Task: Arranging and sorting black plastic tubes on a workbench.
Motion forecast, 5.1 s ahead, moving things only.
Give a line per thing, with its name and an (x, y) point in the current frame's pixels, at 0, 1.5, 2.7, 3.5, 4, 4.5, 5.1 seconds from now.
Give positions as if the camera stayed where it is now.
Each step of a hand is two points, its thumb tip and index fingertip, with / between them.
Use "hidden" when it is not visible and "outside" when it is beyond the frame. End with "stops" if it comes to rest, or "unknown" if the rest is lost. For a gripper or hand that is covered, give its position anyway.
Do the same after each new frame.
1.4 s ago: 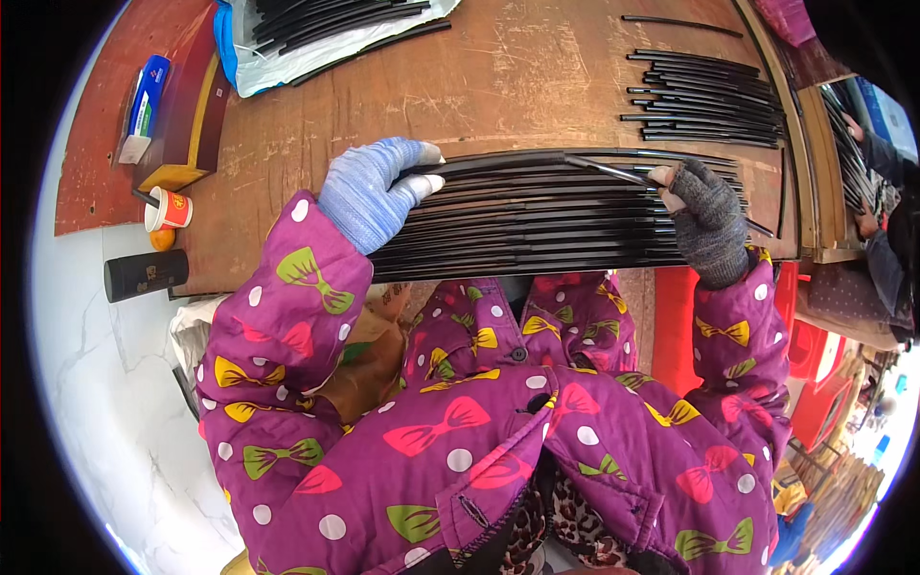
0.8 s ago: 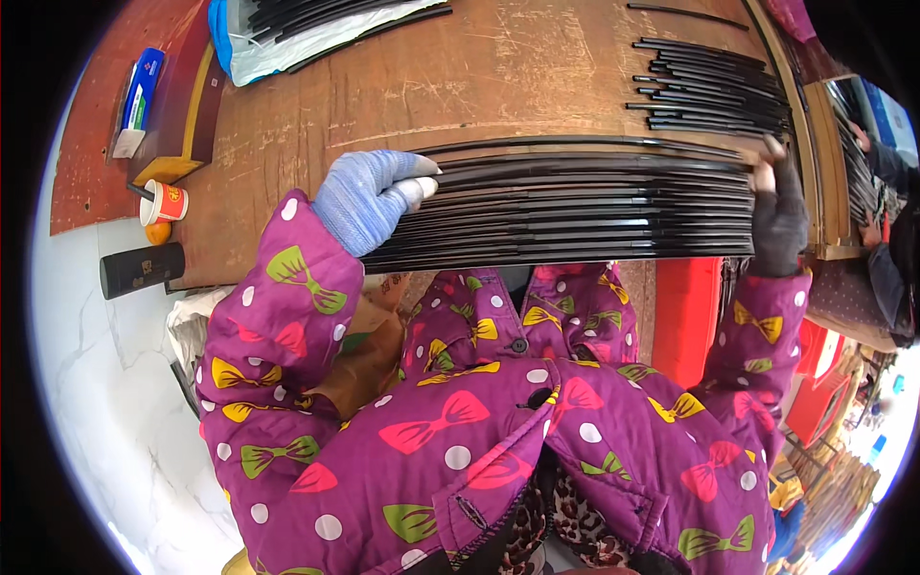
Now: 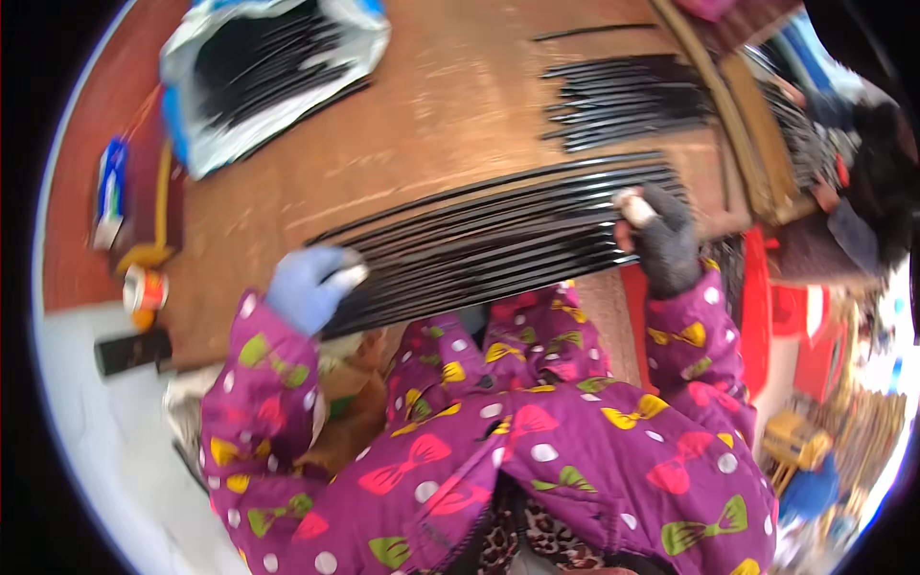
thick black plastic tube: (417, 256) (434, 258) (428, 198) (405, 226) (366, 226) stops
thin black plastic tube: (575, 220) (614, 224) (640, 175) (609, 177) (529, 176) stops
thick black plastic tube: (309, 115) (309, 115) (309, 115) (309, 115) (309, 115) (310, 119) (345, 174)
thin black plastic tube: hidden hidden hidden hidden (640, 162) (642, 167) (582, 158)
left hand: (358, 276)/(357, 266) (320, 289)/(327, 284) (253, 236)/(256, 237) (292, 253)/(290, 244) (292, 245)/(293, 243) (302, 138)/(295, 117) (324, 191)/(323, 173)
right hand: (633, 203)/(617, 207) (617, 225)/(610, 224) (666, 164)/(658, 154) (667, 171)/(672, 160) (680, 172)/(670, 149) (677, 177)/(660, 152) (642, 193)/(618, 158)

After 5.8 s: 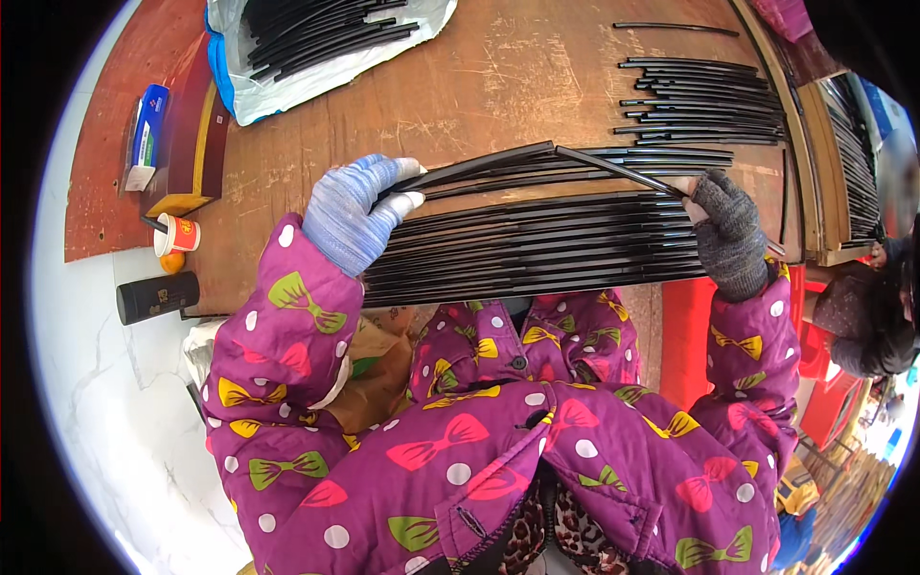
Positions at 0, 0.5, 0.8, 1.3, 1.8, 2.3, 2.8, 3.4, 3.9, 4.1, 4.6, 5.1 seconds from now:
thick black plastic tube: (453, 170) (467, 190) (486, 208) (492, 208) (513, 235) (473, 237) (466, 218) (457, 220) (425, 198) (436, 198) hidden hidden
thin black plastic tube: (654, 183) (642, 198) (662, 191) (653, 198) (619, 234) (636, 222) (646, 213) (675, 209) (633, 176) (616, 173) hidden hidden
bunch of black plastic tubes: hidden hidden hidden hidden hidden hidden hidden hidden (333, 39) (333, 39) (312, 39) (306, 47)
left hand: (410, 200)/(414, 173) (420, 209)/(431, 189) (416, 228)/(429, 205) (423, 232)/(438, 209) (472, 246)/(484, 227) (415, 243)/(416, 232) (404, 227)/(406, 221) (386, 226)/(390, 222) (347, 224)/(346, 214) (312, 213)/(309, 207) stops
right hand: (696, 206)/(680, 183) (684, 202)/(678, 192) (724, 174)/(729, 146) (738, 200)/(721, 193) (627, 231)/(609, 221) (724, 219)/(705, 214) (729, 219)/(719, 207) (766, 218)/(762, 203) (778, 187)/(779, 178) (625, 59)/(622, 40) (316, 58)/(312, 7) (312, 57)/(321, 23)

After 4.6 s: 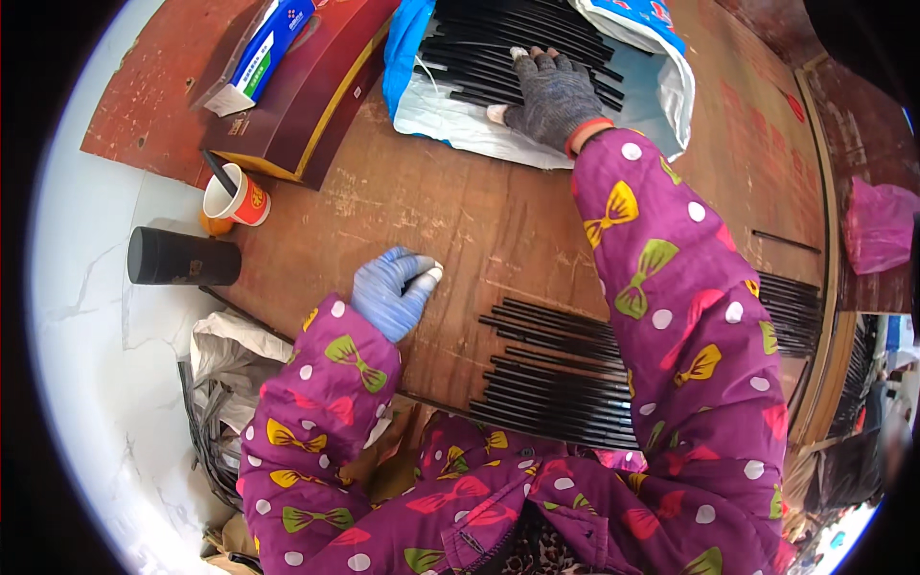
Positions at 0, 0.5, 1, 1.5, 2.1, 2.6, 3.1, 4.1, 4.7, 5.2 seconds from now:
bunch of black plastic tubes: (503, 81) (487, 81) (496, 166) (528, 213) (560, 253) (554, 236) (547, 235) (561, 265) (565, 275) (565, 275)
bundle of black plastic tubes: hidden hidden hidden hidden hidden hidden hidden hidden (486, 170) (498, 138)
left hand: (435, 275)/(431, 266) (436, 279)/(436, 269) (433, 270)/(432, 256) (499, 241)/(512, 161) (528, 266)/(534, 180) (553, 254)/(533, 179) (505, 245)/(506, 161) (484, 218)/(483, 189) (468, 186)/(467, 157) (490, 154)/(483, 122)
right hand: (499, 106)/(523, 47) (495, 101)/(516, 67) (489, 223)/(509, 138) (677, 326)/(689, 299) (678, 395)/(689, 379) (663, 403)/(671, 391) (667, 405)/(673, 394) (666, 412)/(673, 403) unknown

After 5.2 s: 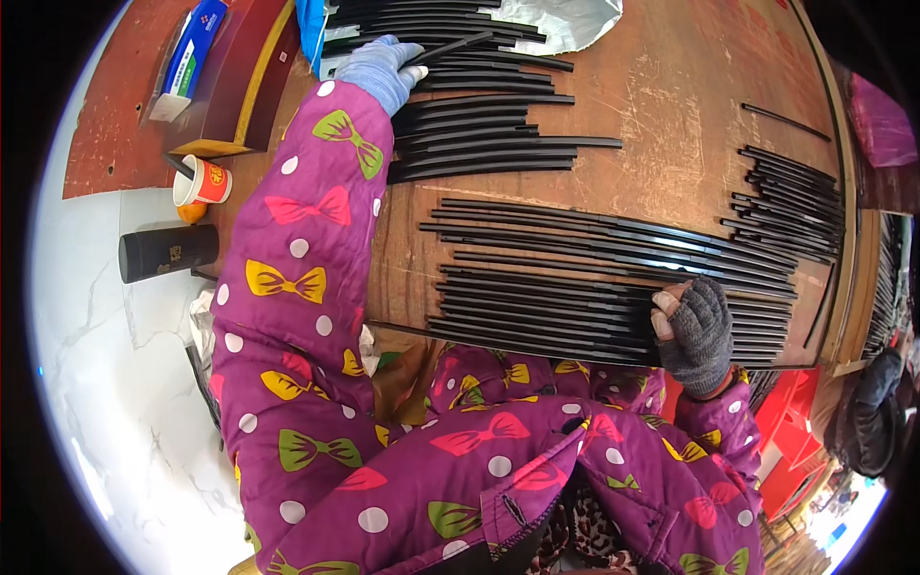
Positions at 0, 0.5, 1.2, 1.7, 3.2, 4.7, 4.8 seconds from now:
bundle of black plastic tubes: (428, 55) (409, 36) (431, 81) (424, 54) (412, 18) (429, 81) (425, 87)
left hand: (423, 71)/(411, 45) (407, 57)/(399, 35) (412, 97)/(415, 71) (405, 71)/(406, 36) (405, 42)/(393, 13) (398, 88)/(408, 52) (394, 93)/(405, 57)
right hand: (661, 313)/(665, 297) (660, 309)/(665, 291) (661, 304)/(663, 286) (658, 305)/(661, 287) (654, 305)/(658, 284) (687, 263)/(693, 244) (671, 193)/(672, 174)

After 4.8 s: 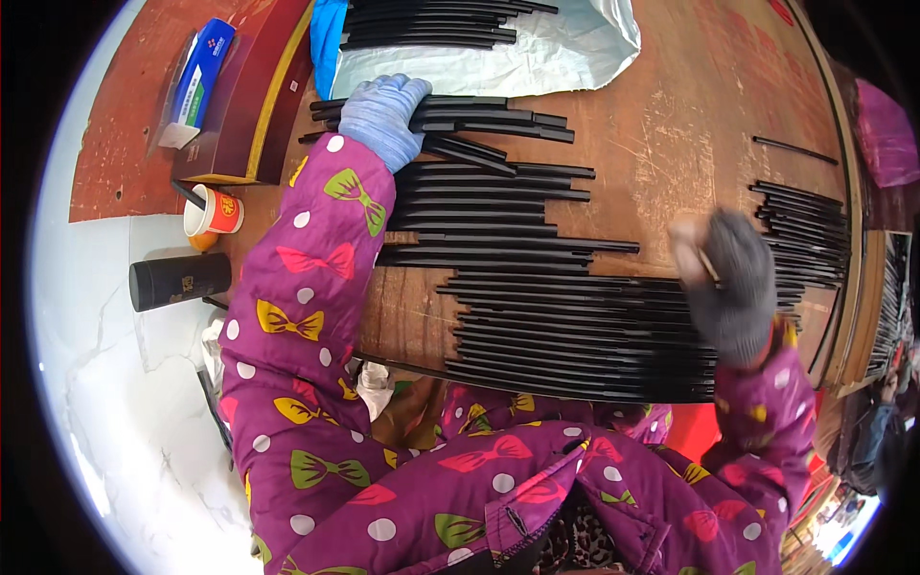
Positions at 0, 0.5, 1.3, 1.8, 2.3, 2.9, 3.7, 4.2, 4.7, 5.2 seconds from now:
bundle of black plastic tubes: (443, 118) (441, 127) (443, 133) (465, 129) (470, 130) (473, 150) (429, 140) (450, 144) (479, 166) (461, 189)
handful of black plastic tubes: hidden hidden hidden hidden hidden hidden hidden hidden (454, 19) (430, 33)
left hand: (411, 123)/(422, 86) (419, 141)/(429, 97) (439, 138)/(461, 97) (445, 132)/(477, 92) (441, 138)/(471, 102) (436, 122)/(489, 76) (465, 178)/(459, 181) (427, 92)/(432, 69) (480, 110)/(481, 91) (462, 135)/(463, 115)
right hand: (687, 247)/(690, 231) (519, 40)/(524, 19) (540, 163)/(536, 153) (588, 135)/(588, 129) (573, 117)/(579, 103) (556, 134)/(535, 105) (516, 179)/(512, 134) (547, 176)/(527, 122) (556, 118)/(557, 81) (501, 49)/(503, 32)

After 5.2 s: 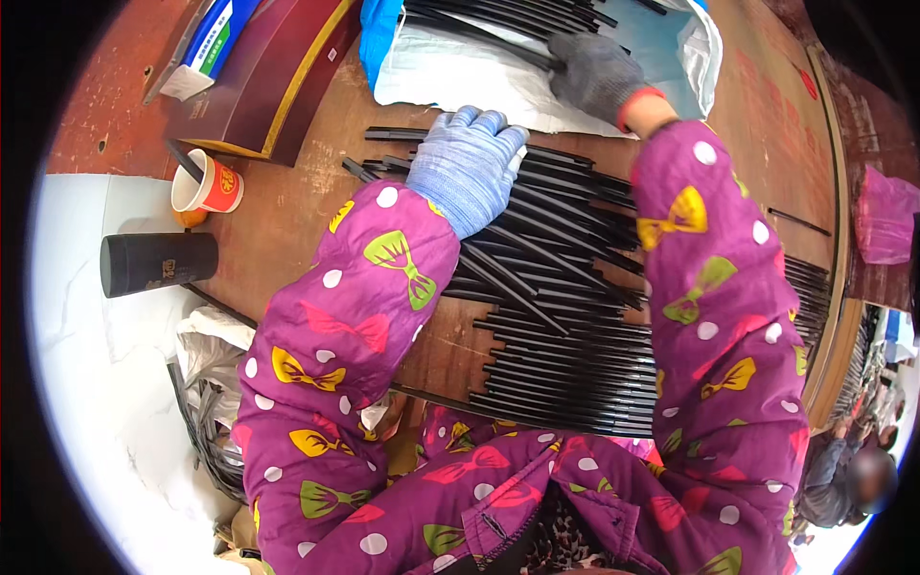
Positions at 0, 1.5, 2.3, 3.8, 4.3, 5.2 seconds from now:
bundle of black plastic tubes: (510, 208) (518, 205) (519, 225) hidden (526, 192) (518, 130)
handful of black plastic tubes: (496, 36) (517, 27) (527, 148) (514, 134) stops
few black plastic tubes: hidden hidden (491, 31) (516, 48) (523, 77) (530, 70)
left hand: (515, 151)/(516, 131) (523, 158)/(525, 135) (507, 160)/(530, 105) unknown
right hand: (560, 70)/(562, 53) (582, 33)/(580, 13) (576, 202)/(584, 182) (596, 90)/(595, 60) (635, 106)/(626, 90) (619, 107)/(617, 89)

